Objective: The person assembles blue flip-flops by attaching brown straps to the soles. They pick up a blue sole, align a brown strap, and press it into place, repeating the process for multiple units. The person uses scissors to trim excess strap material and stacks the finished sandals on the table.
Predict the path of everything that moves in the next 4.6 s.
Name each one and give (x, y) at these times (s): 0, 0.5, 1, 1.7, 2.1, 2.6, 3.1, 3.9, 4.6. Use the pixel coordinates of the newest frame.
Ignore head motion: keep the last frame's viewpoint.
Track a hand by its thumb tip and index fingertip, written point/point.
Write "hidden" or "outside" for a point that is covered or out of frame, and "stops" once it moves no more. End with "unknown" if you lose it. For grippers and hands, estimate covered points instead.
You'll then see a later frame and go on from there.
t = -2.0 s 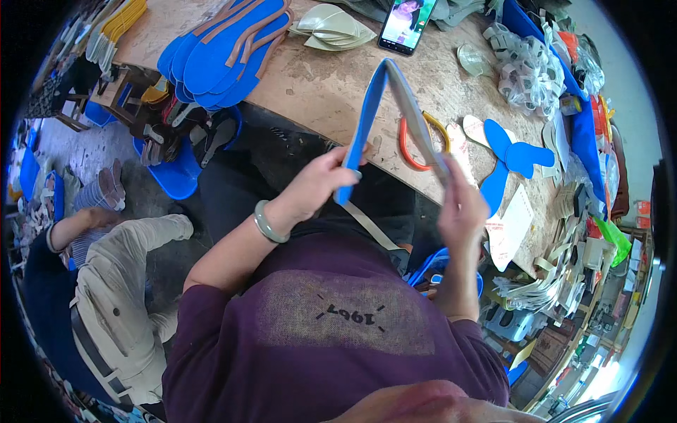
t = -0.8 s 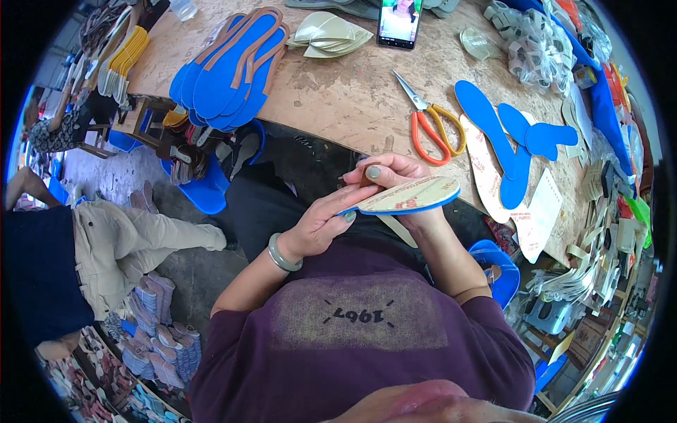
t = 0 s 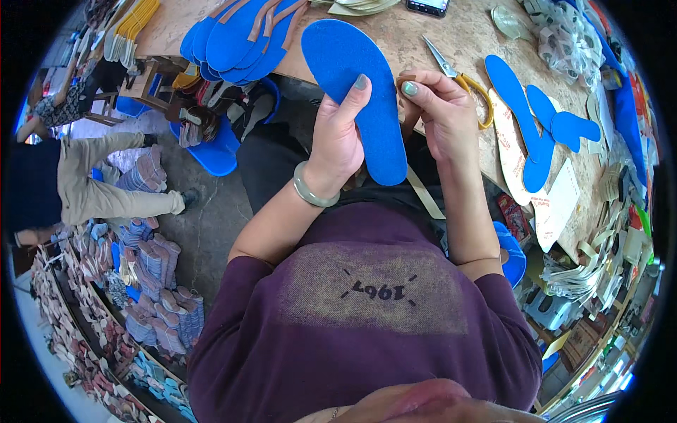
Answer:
blue insole: (360, 97) (362, 98) (359, 100) (348, 99) (319, 97) (311, 94) (308, 85) (288, 104) (341, 133)
brown strap: (410, 148) (416, 138) (418, 136) (391, 120) (364, 111) (362, 112) (358, 92) (364, 113) (419, 94)
left hand: (361, 78)/(372, 73) (364, 92)/(376, 79) (364, 98)/(379, 87) (341, 67)/(369, 56) (303, 64)/(335, 45) (294, 67)/(324, 44) (334, 76)/(344, 61) (355, 108)/(362, 97) (385, 115)/(385, 103)
right hand: (410, 85)/(406, 73) (406, 87)/(399, 79) (406, 93)/(401, 84) (386, 97)/(380, 86) (373, 117)/(366, 112) (370, 120)/(363, 114) (361, 108)/(357, 105) (384, 123)/(383, 121) (428, 69)/(423, 48)

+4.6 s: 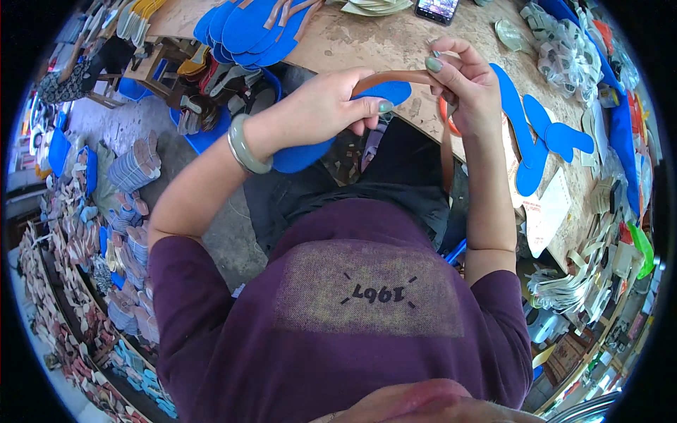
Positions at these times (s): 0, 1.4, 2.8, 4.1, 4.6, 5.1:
blue insole: (344, 118) (356, 114) (320, 82) (345, 153) (368, 20) (340, 37)
brown strap: (423, 78) (362, 103) (355, 95) (408, 158) (449, 44) (446, 57)
orange and yellow scissors: (449, 114) (449, 114) (449, 114) (449, 114) (449, 114) (457, 87)
left hand: (388, 104)/(387, 95) (360, 74)/(350, 66) (331, 72)/(340, 66) (308, 140)/(321, 131) (353, 49)/(352, 38) (351, 35)/(355, 33)
right hand: (431, 65)/(427, 46) (354, 107)/(351, 97) (370, 97)/(363, 91) (466, 190)/(462, 171) (530, 85)/(529, 67) (462, 117)/(464, 86)

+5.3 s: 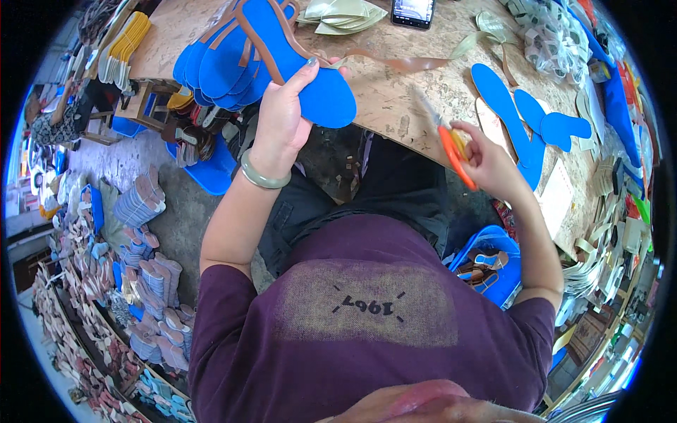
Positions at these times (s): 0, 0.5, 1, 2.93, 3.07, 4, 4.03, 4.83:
blue insole: (298, 66) (332, 97) (327, 77) (250, 25) (222, 39) stops
blue insole: (504, 110) (504, 110) (504, 110) (504, 110) (504, 110) (502, 109) (504, 111) (359, 144)
brown strap: (423, 65) (426, 66) (438, 68) (442, 85) (443, 92) (179, 221) (182, 191) (399, 103)
orange and yellow scissors: (449, 141) (398, 165) (391, 154) (477, 128) stops
left hand: (315, 62)/(322, 58) (349, 104)/(340, 80) (332, 101)/(321, 80) (265, 48)/(256, 14) (357, 123)/(365, 83) (103, 189)/(94, 194) (150, 172)/(146, 164) (353, 133)/(398, 112)
right hand: (459, 166)/(454, 125) (385, 214)/(387, 151) (380, 184)/(385, 142) (405, 141)/(399, 125) (406, 127)/(397, 113) (502, 129)/(522, 115) (504, 130)/(524, 115) (399, 180)/(402, 162)

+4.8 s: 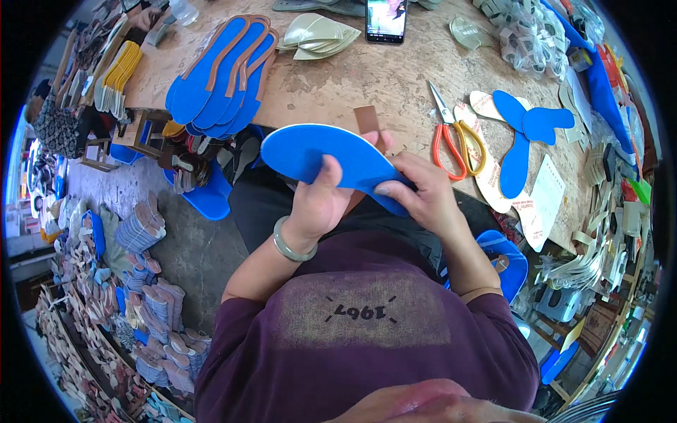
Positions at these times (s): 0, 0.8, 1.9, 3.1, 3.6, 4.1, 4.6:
blue insole: (336, 164) (317, 174) (319, 143) (309, 160) (274, 155) (244, 175) (251, 171)
brown strap: (368, 122) (371, 174) (374, 147) (358, 176) (324, 148) (300, 167) (297, 160)
left hand: (327, 156)/(370, 130) (329, 164)/(348, 144) (322, 117)/(324, 111) (320, 148)/(340, 127) (285, 147)/(301, 110) (247, 170)/(264, 123) (270, 157)/(276, 122)
right hand: (378, 195)/(380, 177) (447, 128)/(436, 114) (368, 119)/(362, 111) (339, 149)/(334, 145) (343, 159)/(338, 145) (325, 178)/(319, 170) (317, 176)/(315, 170)

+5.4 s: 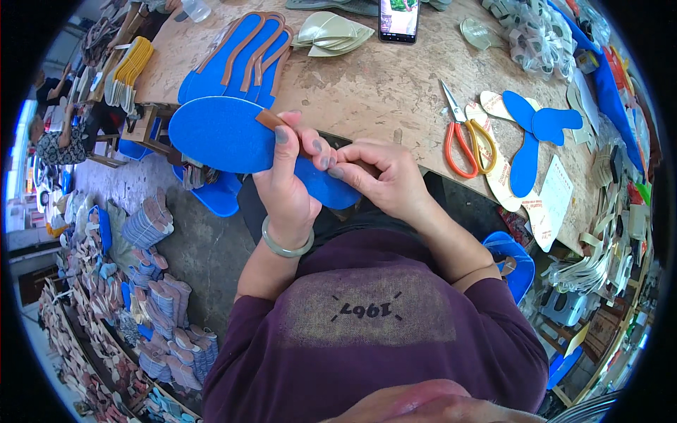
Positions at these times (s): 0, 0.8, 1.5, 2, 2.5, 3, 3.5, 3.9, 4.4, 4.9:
blue insole: (259, 146) (249, 151) (348, 137) (345, 168) (336, 150) (338, 150) (328, 152) (320, 126) (298, 123) (308, 125)
brown strap: (277, 125) (270, 135) (374, 131) (364, 104) (329, 88) (327, 89) (308, 90) (308, 72) (300, 97) (315, 101)
left hand: (270, 135)/(293, 117) (274, 149)/(301, 135) (349, 154)/(336, 145) (369, 133)/(374, 135) (315, 98)/(337, 90) (338, 110)/(331, 98) (326, 113)/(306, 84) (340, 124)/(342, 102) (316, 119)/(323, 106) (336, 125)/(336, 113)
right hand: (337, 169)/(335, 164) (346, 180)/(345, 171) (371, 123)/(364, 115) (390, 98)/(396, 87) (358, 126)/(353, 119) (342, 137)/(338, 128) (348, 156)/(344, 148) (347, 115)/(340, 112) (358, 129)/(350, 124) (353, 135)/(350, 131)

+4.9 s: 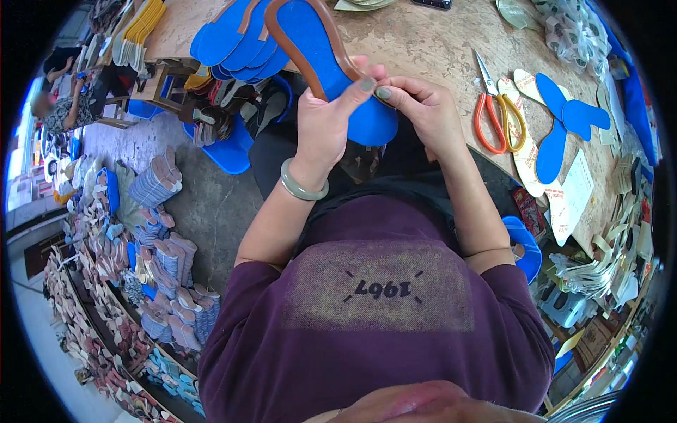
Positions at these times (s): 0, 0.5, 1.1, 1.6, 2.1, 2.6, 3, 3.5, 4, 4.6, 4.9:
blue insole: (332, 74) (326, 66) (310, 83) (269, 84) (279, 105) (340, 177) (292, 106) (333, 92) (362, 87) (354, 74) (390, 131)
brown strap: (341, 51) (341, 60) (336, 78) (286, 71) (300, 82) (358, 153) (308, 91) (335, 69) (367, 53) (371, 57) (405, 138)
orange and yellow scissors: (495, 107) (495, 107) (501, 109) (495, 97) (395, 168) (392, 169) (402, 167) (463, 74) stops
left hand: (364, 77)/(364, 65) (359, 91)/(363, 77) (330, 90)/(337, 82) (301, 99)/(305, 89) (306, 101)/(301, 81) (349, 129)/(334, 113) (337, 118)/(331, 105) (361, 106)/(365, 99) (362, 88)/(392, 90) (342, 75)/(350, 66) (384, 125)/(376, 118)
right hand: (381, 91)/(377, 87) (375, 91)/(364, 86) (491, 106)/(506, 84) (489, 132)/(493, 91) (397, 219)/(375, 153) (377, 217)/(383, 155) (388, 194)/(394, 149) (409, 102)/(406, 104) (392, 111)/(379, 124) (385, 114)/(378, 110) (472, 80)/(419, 58)

